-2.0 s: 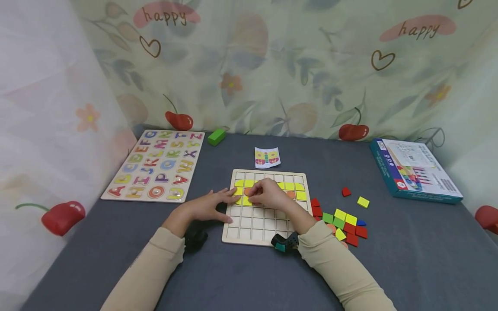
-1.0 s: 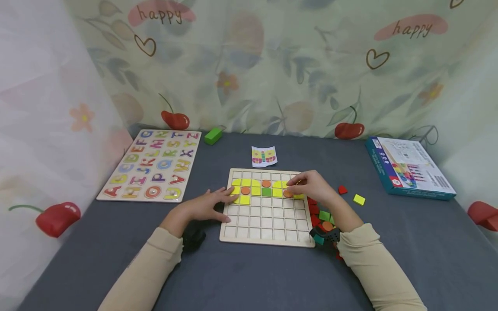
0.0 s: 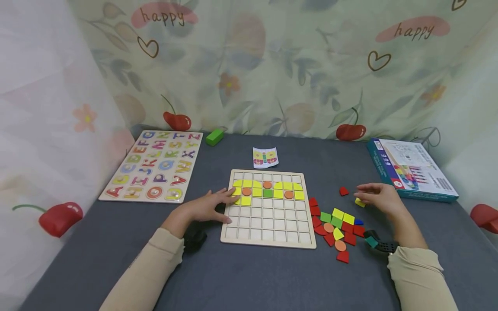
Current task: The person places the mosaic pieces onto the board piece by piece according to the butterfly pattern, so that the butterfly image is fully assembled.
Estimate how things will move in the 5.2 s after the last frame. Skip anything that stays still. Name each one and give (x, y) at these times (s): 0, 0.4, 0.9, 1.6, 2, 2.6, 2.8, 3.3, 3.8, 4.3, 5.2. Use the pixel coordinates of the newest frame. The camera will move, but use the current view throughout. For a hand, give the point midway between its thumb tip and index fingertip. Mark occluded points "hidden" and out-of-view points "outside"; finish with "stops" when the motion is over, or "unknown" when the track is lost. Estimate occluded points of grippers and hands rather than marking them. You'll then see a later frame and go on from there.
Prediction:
yellow square tile: (360, 202) (360, 200) (359, 200) (330, 189) (305, 188) (273, 189) (263, 193) (257, 201) stops
right hand: (351, 189) (352, 198) (352, 199) (327, 185) (302, 184) (272, 186) (264, 190) (258, 198) (268, 197) (297, 200) (321, 215)

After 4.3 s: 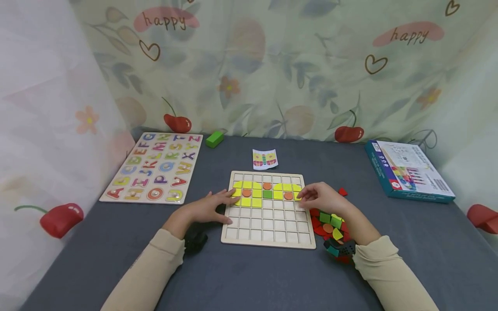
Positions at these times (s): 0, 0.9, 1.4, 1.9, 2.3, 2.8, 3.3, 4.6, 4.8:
green square tile: (324, 218) (325, 217) (322, 213) (305, 207) (282, 203) (268, 202) stops
right hand: (297, 201) (321, 215) (320, 209) (303, 201) (282, 197) (270, 198) (270, 199) (331, 207) (334, 212)

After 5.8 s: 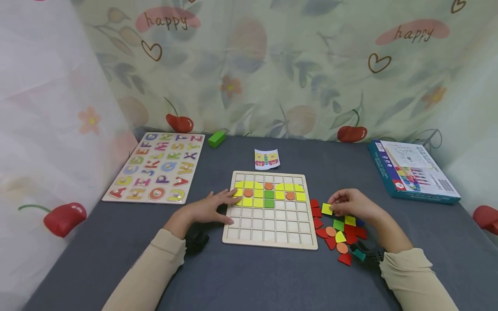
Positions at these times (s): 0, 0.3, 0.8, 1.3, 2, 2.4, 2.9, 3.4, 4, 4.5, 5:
yellow square tile: (327, 209) (311, 204) (288, 203) (280, 204) stops
yellow square tile: (350, 221) (350, 221) (350, 221) (350, 221) (350, 221) (350, 221) (350, 221) (350, 221) (347, 215) (328, 209) (306, 201)
right hand: (325, 203) (310, 198) (288, 198) (282, 199) (284, 199) (308, 201) (338, 212) (349, 219) (345, 211) (327, 202) (307, 197)

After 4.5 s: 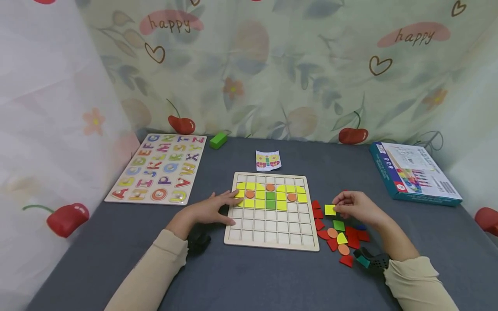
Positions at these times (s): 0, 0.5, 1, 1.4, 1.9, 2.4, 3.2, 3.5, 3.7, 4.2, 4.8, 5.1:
yellow square tile: (330, 210) (308, 203) (294, 206) stops
yellow quarter-circle tile: (342, 238) (342, 238) (342, 238) (342, 238) (342, 238) (342, 238) (342, 239) (342, 238) (341, 238) (343, 233) (319, 209) (309, 204)
right hand: (329, 204) (308, 198) (295, 201) (295, 201) (307, 206) (328, 220) (338, 236) (337, 236) (337, 235) (338, 230) (318, 208) (308, 204)

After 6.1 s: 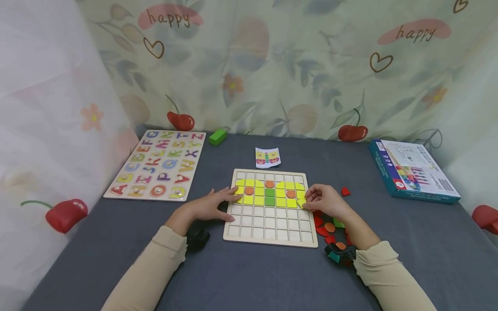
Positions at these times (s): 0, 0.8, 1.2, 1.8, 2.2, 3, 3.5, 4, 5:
red quarter-circle tile: (345, 192) (345, 192) (345, 192) (345, 192) (345, 192) (345, 191) (345, 189) (348, 191) (317, 205)
right hand: (302, 200) (300, 204) (300, 203) (299, 203) (301, 202) (342, 183) (340, 187) (342, 192) (316, 200)

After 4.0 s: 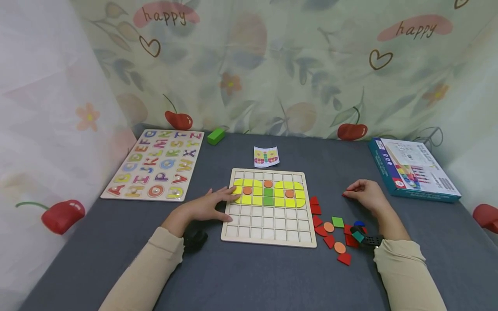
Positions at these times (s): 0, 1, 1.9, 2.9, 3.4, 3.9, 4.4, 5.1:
red quarter-circle tile: (347, 190) (316, 204) (302, 214) stops
red square tile: (316, 210) (316, 210) (316, 210) (316, 210) (316, 208) (298, 206) (292, 212) (291, 214)
right hand: (342, 191) (315, 200) (300, 211) (314, 207) (315, 204) (298, 201) (291, 208) (299, 206)

